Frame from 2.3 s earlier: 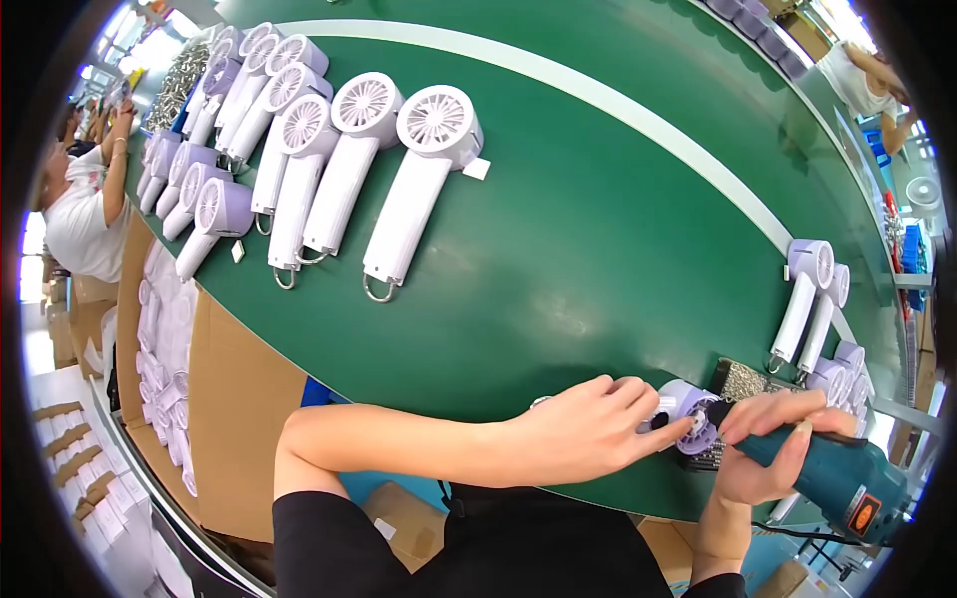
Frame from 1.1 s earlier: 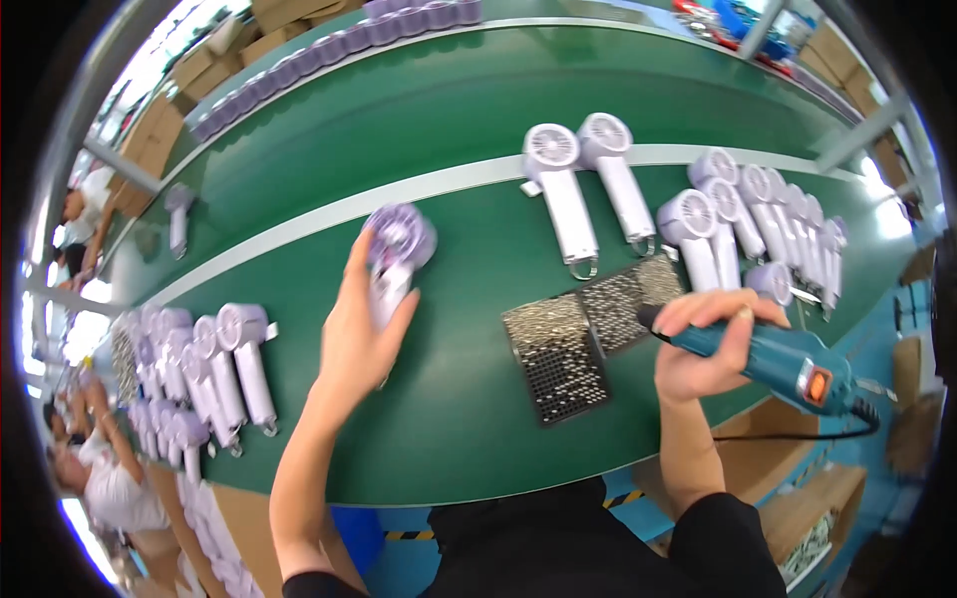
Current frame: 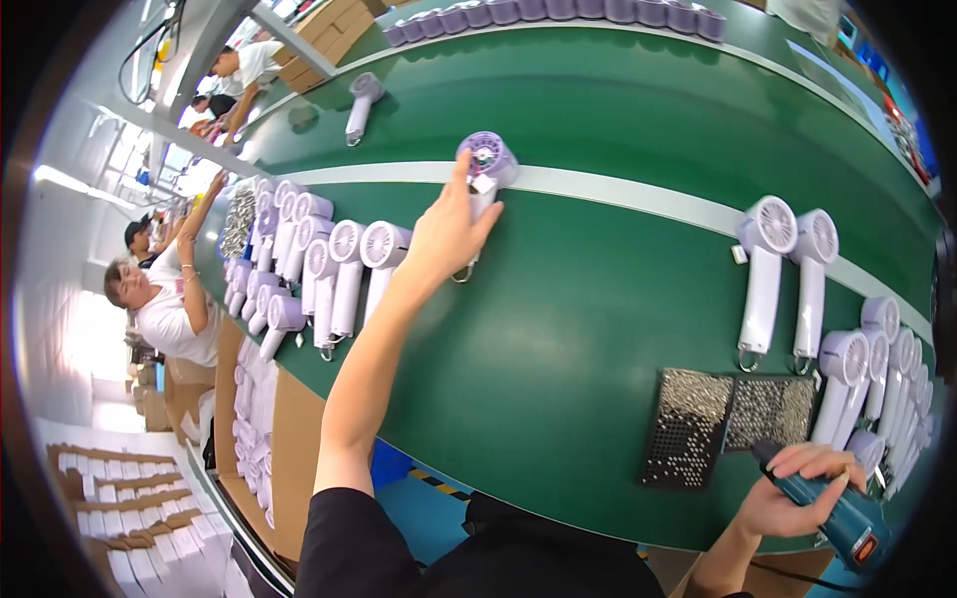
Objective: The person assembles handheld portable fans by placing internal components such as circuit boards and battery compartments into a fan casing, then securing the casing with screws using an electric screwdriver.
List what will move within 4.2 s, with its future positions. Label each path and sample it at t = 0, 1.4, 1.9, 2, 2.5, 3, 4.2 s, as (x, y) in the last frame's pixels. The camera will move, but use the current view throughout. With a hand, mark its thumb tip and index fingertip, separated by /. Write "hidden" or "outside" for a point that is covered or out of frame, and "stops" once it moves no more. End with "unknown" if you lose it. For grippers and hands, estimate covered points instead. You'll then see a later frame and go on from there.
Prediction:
teal electric screwdriver: (827, 504) (818, 531) (779, 514) (782, 507) (782, 494) (744, 537) (665, 526)
lavender handheld fan: (478, 194) (471, 235) stops
lavender handheld fan: (380, 269) (428, 293) (605, 319) (594, 324) (601, 334) (614, 356) (617, 356)
left hand: (498, 208)/(460, 150) (410, 289)/(466, 287) (593, 327)/(618, 321) (591, 334)/(609, 316) (616, 374)/(629, 336) (631, 402)/(642, 361) (631, 398)/(641, 378)
right hand: (842, 480)/(844, 458) (835, 502)/(842, 473) (776, 474)/(790, 444) (775, 465)/(789, 436) (772, 448)/(780, 435) (772, 536)/(778, 488) (676, 541)/(694, 488)

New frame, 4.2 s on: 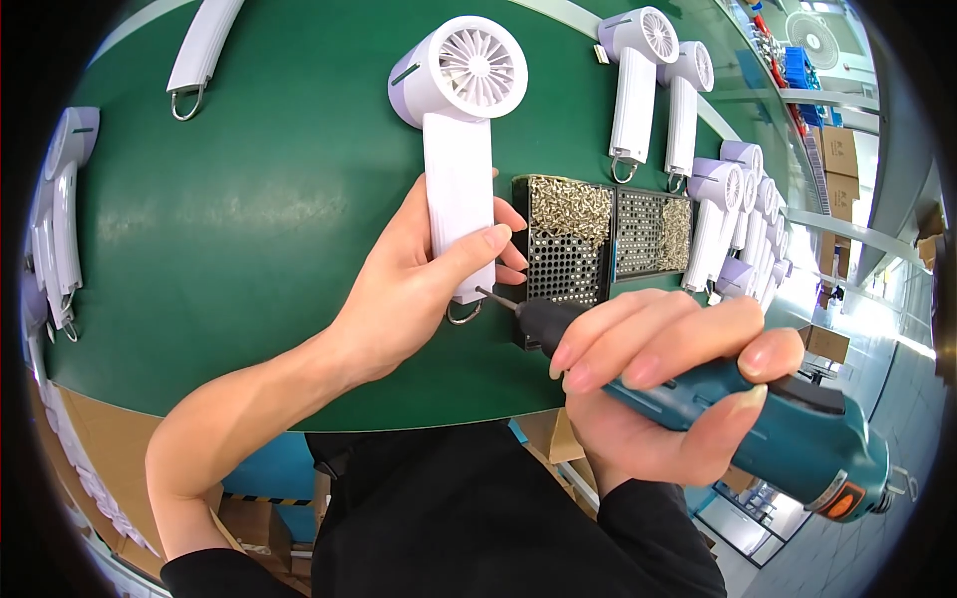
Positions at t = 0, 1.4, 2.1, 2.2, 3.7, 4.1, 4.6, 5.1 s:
teal electric screwdriver: (733, 419) (772, 338) (790, 434) (783, 431) (788, 425) (773, 343) (771, 347) (770, 353)
lavender handheld fan: (459, 167) (394, 301) (429, 323) (430, 322) (432, 323) (424, 313) stops
left hand: (503, 225)/(499, 197) (349, 351)/(390, 289) (377, 372)/(461, 327) (378, 373)/(461, 326) (374, 370)/(465, 325) (369, 365)/(454, 313) stops
right hand: (758, 433)/(769, 349) (763, 278)/(750, 273) (840, 467)/(865, 378) (833, 473)/(863, 380) (820, 443)/(846, 362) (775, 305)/(772, 274) (766, 298)/(765, 276) (764, 307)/(763, 285)

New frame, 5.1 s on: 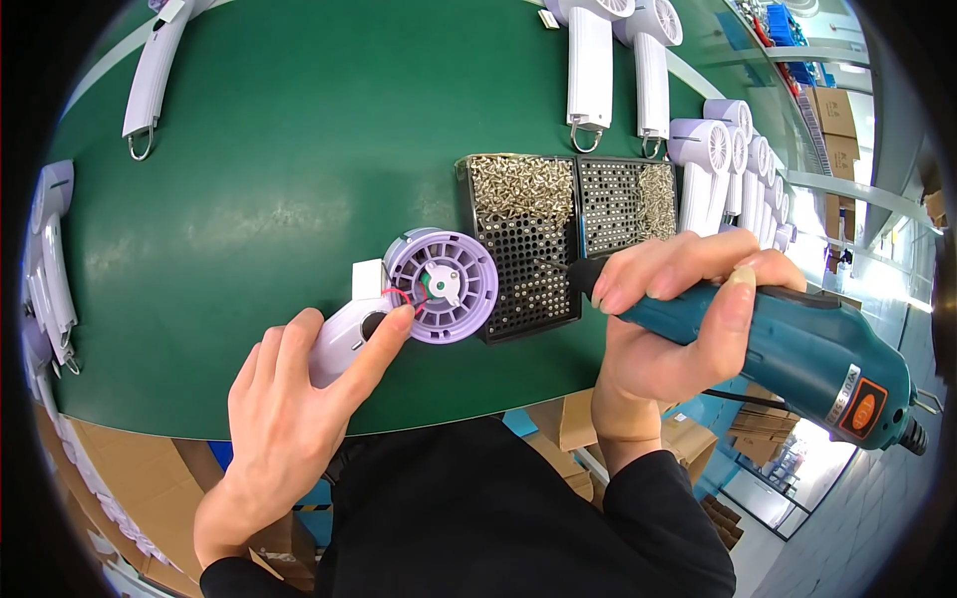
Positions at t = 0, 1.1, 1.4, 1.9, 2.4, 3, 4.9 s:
teal electric screwdriver: (763, 338) (746, 489) (703, 533) (681, 571) (810, 493) (778, 303) (685, 381)
lavender handheld fan: (374, 314) (384, 313) (387, 313) (401, 314) (388, 301) (374, 299) (423, 323)
left hand: (332, 370)/(399, 313) (336, 375)/(399, 315) (339, 369)/(405, 311) (365, 371)/(424, 309) (331, 361)/(406, 299) (335, 368)/(396, 286) (373, 356)/(421, 297)
right hand: (751, 280)/(749, 251) (814, 530)/(855, 419) (741, 557)/(789, 434) (593, 539)/(645, 433) (846, 489)/(872, 419) (720, 233)/(745, 213) (508, 293)/(566, 240)

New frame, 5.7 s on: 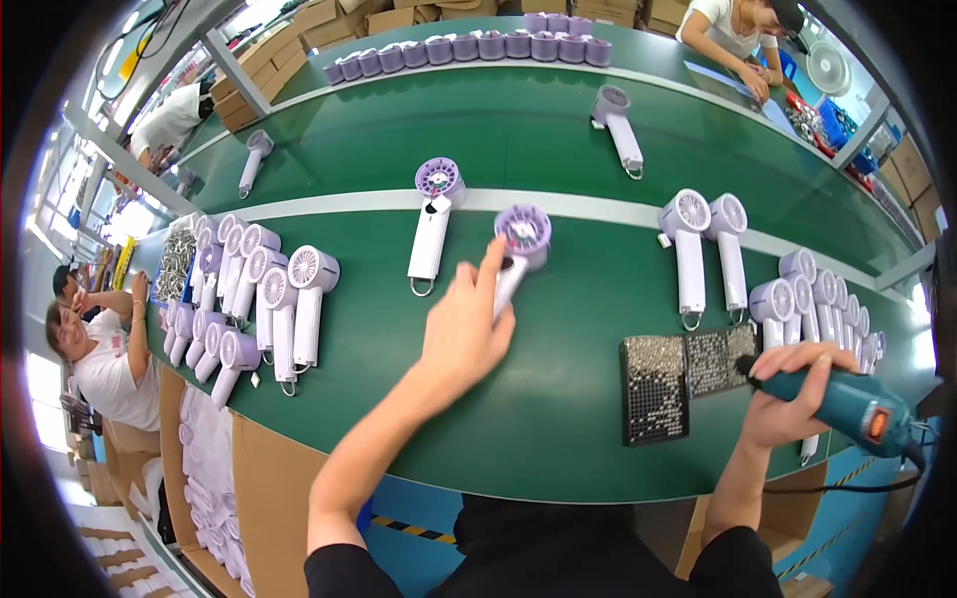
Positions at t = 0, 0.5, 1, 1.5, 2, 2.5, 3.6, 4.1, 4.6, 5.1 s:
teal electric screwdriver: (834, 401) (828, 393) (831, 397) (812, 375) (809, 368) (817, 382) (775, 374) (739, 365) (733, 362) (741, 368)
lavender handheld fan: (508, 275) (475, 213) (461, 233) stops
lavender handheld fan: (621, 132) (621, 132) (621, 132) (614, 120) (522, 146) (519, 236) (535, 293) (550, 314) stops
left hand: (500, 310)/(497, 239) (484, 242)/(460, 188) (632, 148)/(605, 149) (632, 127)/(616, 128) (549, 148)/(532, 158) (540, 251)/(522, 256) (566, 312)/(561, 299) (576, 338)/(579, 325) (582, 336)/(581, 323) (584, 339)/(580, 329)
right hand: (827, 358)/(833, 339) (812, 362)/(818, 358) (810, 378)/(809, 367) (810, 355)/(801, 350) (833, 374)/(800, 337) (812, 351)/(807, 331) (778, 320)/(747, 343) (757, 323)/(721, 350) (723, 332)/(707, 354) (752, 326)/(723, 342)

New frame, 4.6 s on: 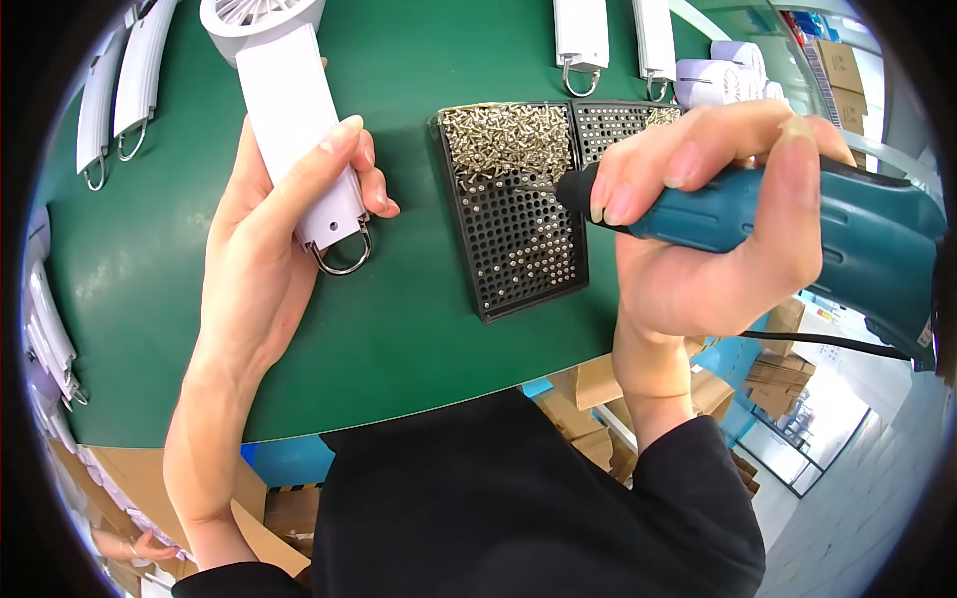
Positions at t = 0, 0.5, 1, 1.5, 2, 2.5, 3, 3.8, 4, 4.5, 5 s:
teal electric screwdriver: (778, 224) (789, 243) (822, 309) (668, 490) (636, 476) (728, 556) (845, 426) (789, 293) (780, 271) (799, 346) (750, 561)
lavender handheld fan: (290, 102) (285, 110) (313, 117) (313, 127) (324, 115) (308, 116) (286, 141) (329, 300) (336, 297) (340, 302) (347, 298)
left hand: (345, 127)/(353, 99) (351, 134)/(350, 113) (391, 160)/(373, 128) (396, 158)/(385, 125) (407, 162)/(386, 128) (387, 170)/(365, 136) (323, 217)/(296, 139) (305, 354)/(346, 290) (308, 354)/(351, 289) (312, 358)/(363, 294) (320, 354)/(369, 290)
right hand: (783, 141)/(681, 167) (833, 158)/(737, 155) (904, 315)/(912, 203) unknown

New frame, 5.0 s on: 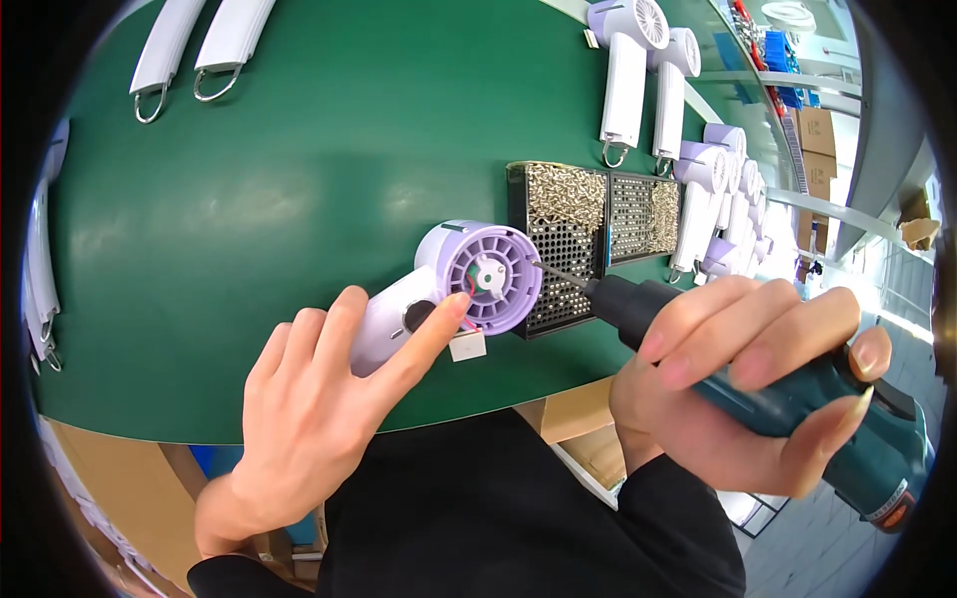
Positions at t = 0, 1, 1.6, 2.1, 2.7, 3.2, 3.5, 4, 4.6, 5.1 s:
teal electric screwdriver: (778, 396) (790, 376) (760, 343) (773, 373) (745, 464) (715, 463) (761, 469) (772, 515) (784, 499) (785, 482)
lavender handheld fan: (419, 305) (413, 306) (397, 308) (409, 310) (417, 307) (419, 311) (415, 308) (386, 352) stops
left hand: (368, 357)/(449, 300) (352, 362)/(440, 302) (348, 362)/(427, 303) (350, 360)/(432, 305) (359, 363)/(439, 304) (360, 365)/(442, 309) (380, 358)/(440, 305) (480, 382)/(505, 354) (533, 362)/(513, 361) (513, 360)/(500, 359)
right hand: (840, 459)/(877, 341) (828, 387)/(843, 297) (764, 306)/(761, 280) (798, 367)/(804, 314) (789, 543)/(842, 425) (756, 547)/(813, 418) (811, 533)/(864, 433) (789, 527)/(810, 478) (786, 489)/(799, 448) (781, 487)/(788, 415)

